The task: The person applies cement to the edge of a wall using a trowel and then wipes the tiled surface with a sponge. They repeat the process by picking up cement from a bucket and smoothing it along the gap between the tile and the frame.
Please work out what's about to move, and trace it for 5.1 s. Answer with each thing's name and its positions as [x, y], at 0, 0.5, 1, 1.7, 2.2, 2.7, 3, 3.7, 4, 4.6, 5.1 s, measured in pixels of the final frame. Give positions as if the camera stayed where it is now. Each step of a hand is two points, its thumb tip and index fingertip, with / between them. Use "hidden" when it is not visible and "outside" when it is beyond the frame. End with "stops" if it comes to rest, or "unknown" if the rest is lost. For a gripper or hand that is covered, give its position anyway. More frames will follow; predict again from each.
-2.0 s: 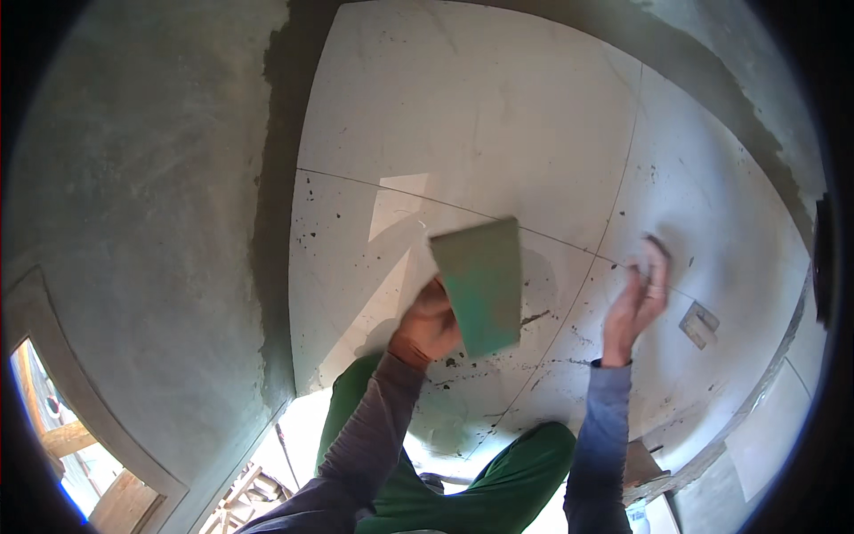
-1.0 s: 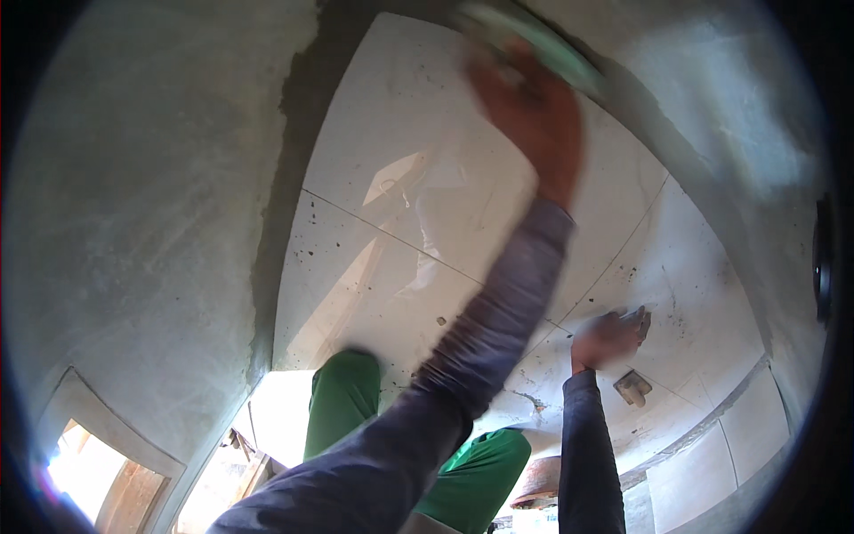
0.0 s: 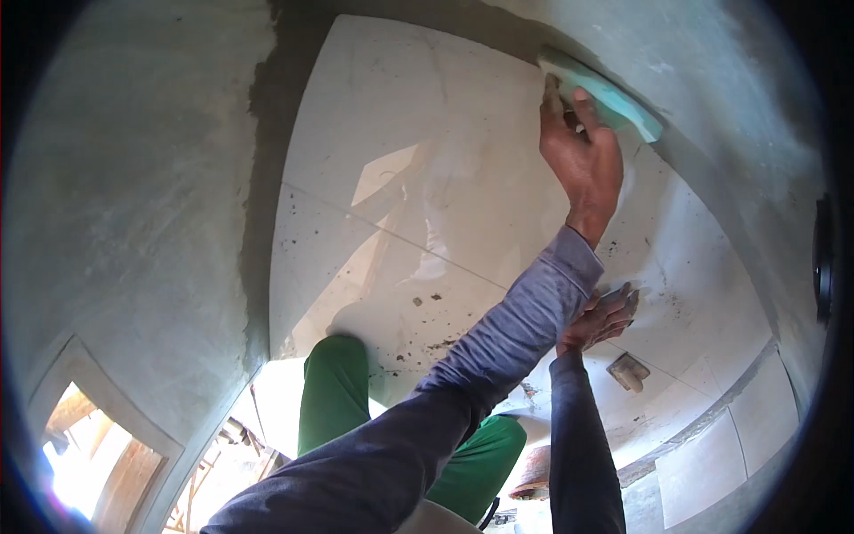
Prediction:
green plastering float: [603, 93] [558, 63] [608, 82] [557, 58] [603, 95] [516, 45] [504, 37] [439, 17] [498, 36] [401, 1] [384, 43]
left hand: [544, 76]/[509, 61] [525, 75]/[524, 68] [598, 82]/[569, 72] [570, 75]/[543, 65] [545, 72]/[535, 69] [517, 48]/[506, 40] [535, 65]/[521, 50] [472, 43]/[472, 34] [458, 35]/[457, 32] [386, 9]/[378, 1] [364, 46]/[359, 31]

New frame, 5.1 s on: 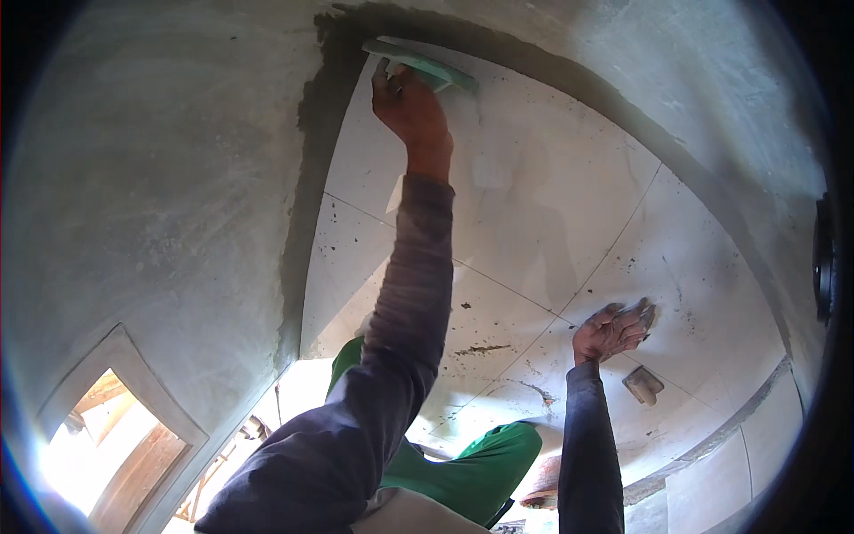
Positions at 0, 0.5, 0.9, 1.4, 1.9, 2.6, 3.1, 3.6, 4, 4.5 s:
green plastering float: [422, 65] [385, 17] [408, 28] [612, 120] [630, 130] [735, 280] [698, 196] [706, 216] [695, 213] [493, 303]
left hand: [404, 69]/[398, 53] [359, 34]/[370, 18] [399, 40]/[393, 26] [598, 123]/[585, 111] [628, 130]/[607, 114] [726, 284]/[722, 256] [688, 183]/[656, 157] [697, 200]/[670, 170] [687, 212]/[674, 187] [475, 303]/[487, 276]

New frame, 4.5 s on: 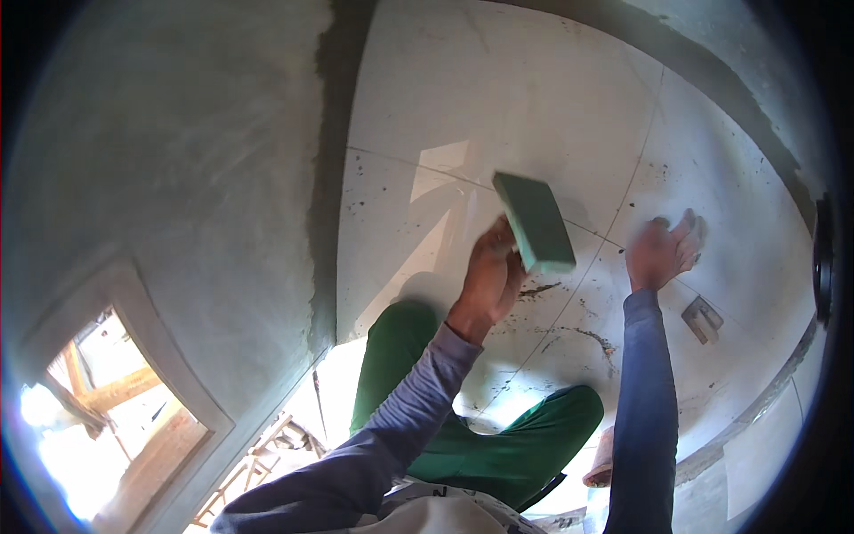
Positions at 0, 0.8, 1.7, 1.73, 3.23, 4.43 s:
green plastering float: [535, 223] [442, 406] [504, 453] [500, 446] [340, 85] [334, 91]
left hand: [515, 222]/[524, 199] [427, 407]/[442, 408] [395, 401]/[378, 372] [397, 393]/[376, 363] unknown
right hand: [660, 222]/[690, 209] [534, 427]/[552, 420] [517, 460]/[514, 452] [515, 454]/[512, 444] [350, 75]/[359, 48] [354, 81]/[355, 55]

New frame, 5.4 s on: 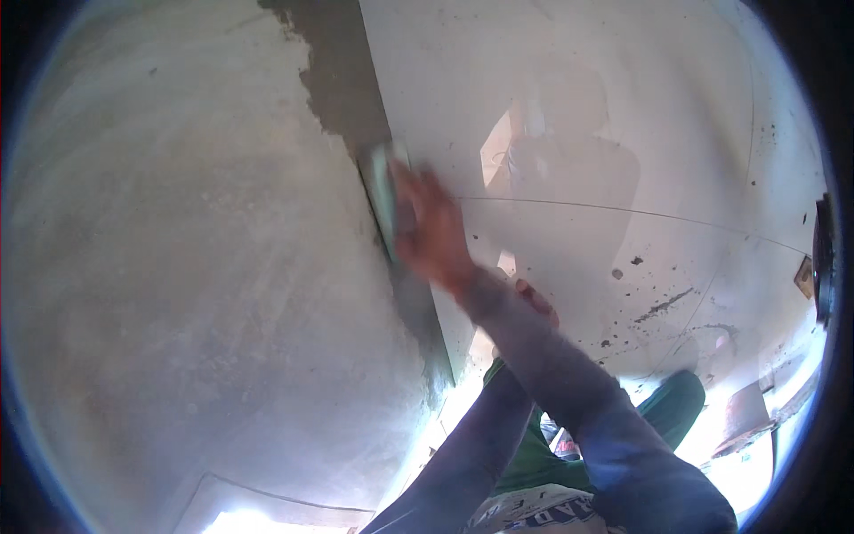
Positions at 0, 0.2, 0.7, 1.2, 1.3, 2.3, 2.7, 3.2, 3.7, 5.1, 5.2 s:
green plastering float: [384, 198] [373, 180] [391, 238] [401, 234] [373, 123] [428, 273] [418, 293] [395, 225] [405, 240] [459, 380] [492, 349]
right hand: [396, 201]/[393, 139] [391, 203]/[385, 135] [413, 258]/[405, 213] [419, 243]/[412, 205] [392, 111]/[391, 82] [440, 281]/[432, 245] [430, 284]/[421, 255] [406, 225]/[399, 171] [419, 231]/[406, 200] [479, 358]/[473, 342] [530, 369]/[520, 351]

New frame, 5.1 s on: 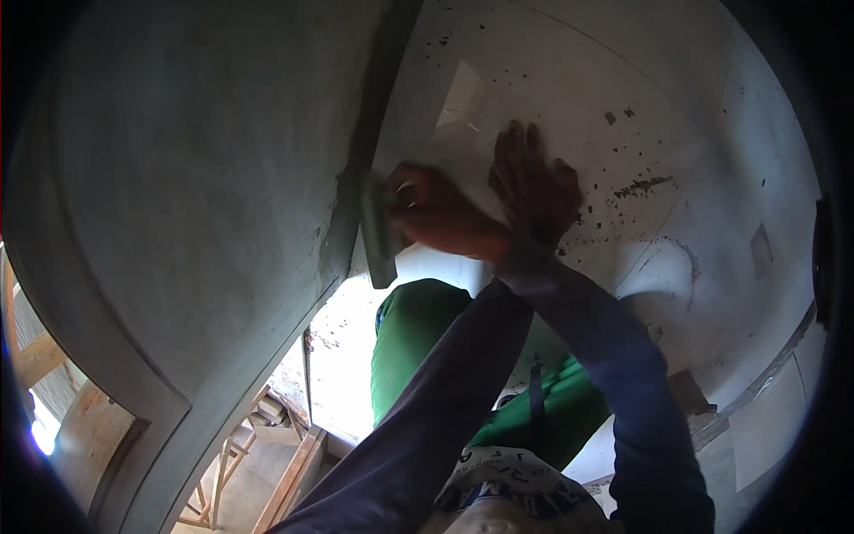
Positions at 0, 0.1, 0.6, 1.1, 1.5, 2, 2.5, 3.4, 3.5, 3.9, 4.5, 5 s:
green plastering float: [376, 230] [457, 155] [603, 358] [568, 498] [497, 509] outside outside outside outside outside outside outside
left hand: [560, 168]/[528, 128] [560, 167]/[529, 127] [551, 151]/[526, 124] [515, 124]/[494, 86] [351, 360]/[350, 351] outside/[312, 507] outside outside outside outside outside outside
right hand: [416, 198]/[412, 179] [501, 198]/[492, 171] [623, 378]/[632, 342] [552, 510]/[570, 501] [502, 510]/[508, 503] outside outside/[289, 531] outside outside outside outside outside

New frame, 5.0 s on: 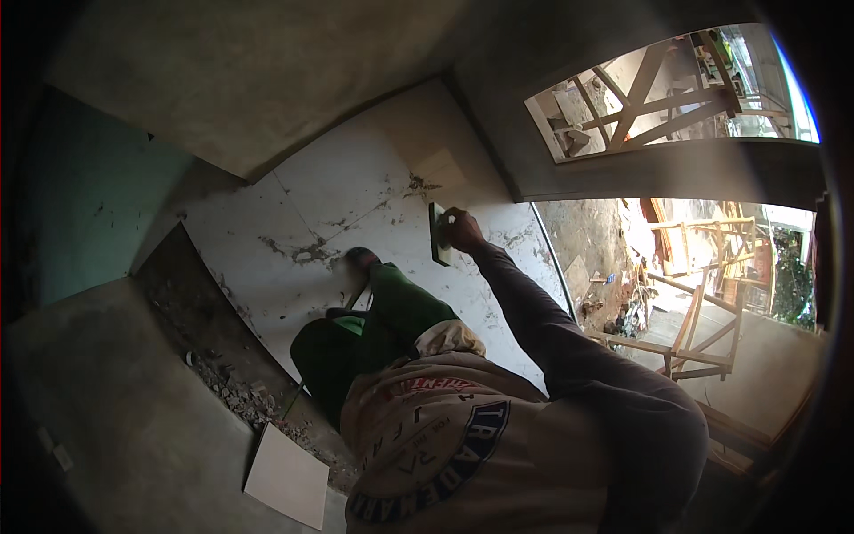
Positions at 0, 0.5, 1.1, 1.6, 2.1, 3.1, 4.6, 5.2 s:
green plastering float: [438, 234] [392, 312] [318, 275] [255, 229] [238, 239] hidden [133, 10] outside
left hand: [320, 402]/[323, 401] [218, 361]/[223, 363] [197, 346]/[196, 340] [163, 339]/[168, 337] [108, 255]/[112, 253] unknown
right hand: [441, 230]/[444, 223] [390, 312]/[399, 313] [319, 281]/[326, 280] [253, 229]/[261, 228] [222, 292]/[229, 294] [171, 205]/[176, 210] [126, 17]/[139, 9] outside

